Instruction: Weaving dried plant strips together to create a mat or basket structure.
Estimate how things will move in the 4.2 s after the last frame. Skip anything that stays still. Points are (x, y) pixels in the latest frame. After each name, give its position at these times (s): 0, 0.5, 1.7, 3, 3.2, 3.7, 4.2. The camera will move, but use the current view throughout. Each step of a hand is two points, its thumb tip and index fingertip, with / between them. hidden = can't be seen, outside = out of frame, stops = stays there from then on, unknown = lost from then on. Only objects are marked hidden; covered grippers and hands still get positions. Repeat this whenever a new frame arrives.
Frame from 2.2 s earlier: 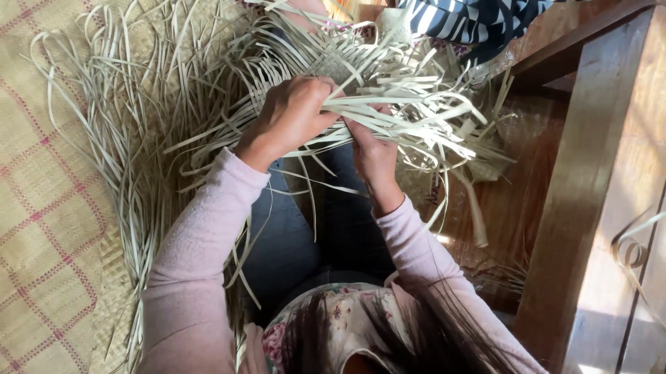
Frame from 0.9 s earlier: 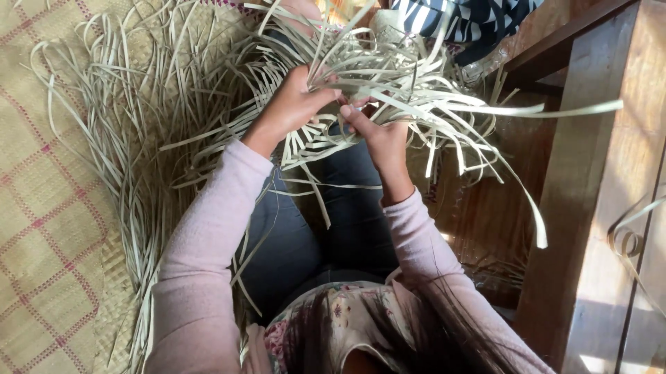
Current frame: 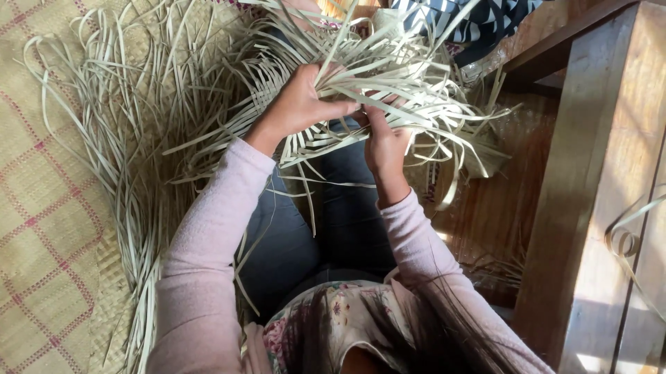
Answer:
partly woven straw piece with loose strips: (331, 91) (328, 91) (333, 74) (332, 78) (329, 79) (331, 77) (314, 67)
left hand: (349, 109)/(350, 86) (338, 83)/(338, 71) (344, 73)/(345, 40) (355, 89)/(355, 40) (341, 62)/(342, 36) (339, 64)/(339, 20) outside
right hand: (372, 107)/(375, 96) (350, 108)/(363, 85) (369, 95)/(381, 84) (372, 97)/(370, 88) (383, 94)/(368, 87) (374, 93)/(369, 81) (378, 98)/(376, 88)

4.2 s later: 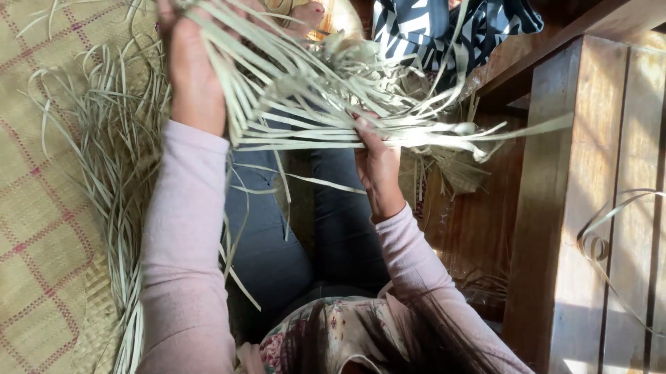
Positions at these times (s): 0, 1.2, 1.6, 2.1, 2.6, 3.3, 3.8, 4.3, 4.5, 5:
partly woven straw piece with loose strips: (302, 99) (291, 141) (288, 137) (273, 138) (264, 139) (290, 141) (275, 134) (243, 128) (276, 118) (311, 132)
left hand: (218, 14)/outside (141, 78)/(147, 75) (158, 77)/(162, 85) unknown
right hand: (361, 125)/(359, 115) (452, 146)/(447, 155) (441, 182)/(457, 188) (303, 151)/(319, 151) (290, 193)/(291, 204) (329, 223)/(345, 228) (333, 190)/(329, 187) (296, 137)/(310, 139) (286, 155)/(270, 149) (306, 198)/(301, 191)

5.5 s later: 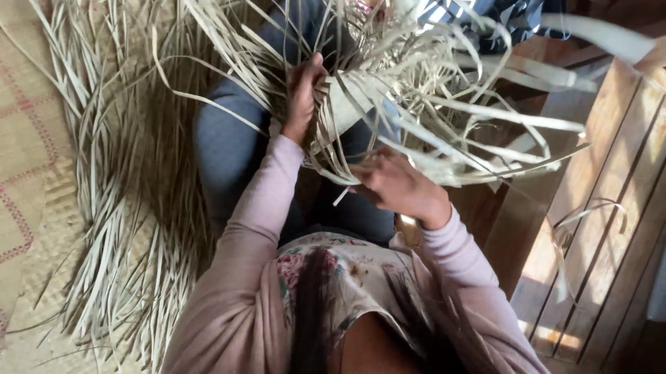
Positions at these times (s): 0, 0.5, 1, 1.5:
partly woven straw piece with loose strips: (359, 99) (366, 102) (362, 103) (396, 117)
left hand: (320, 61)/(328, 82) (273, 86)/(263, 79) (314, 86)/(315, 45) (397, 138)/(388, 142)
right hand: (360, 177)/(374, 185) (365, 184)/(373, 177) (350, 206)/(349, 203) (357, 208)/(359, 208)

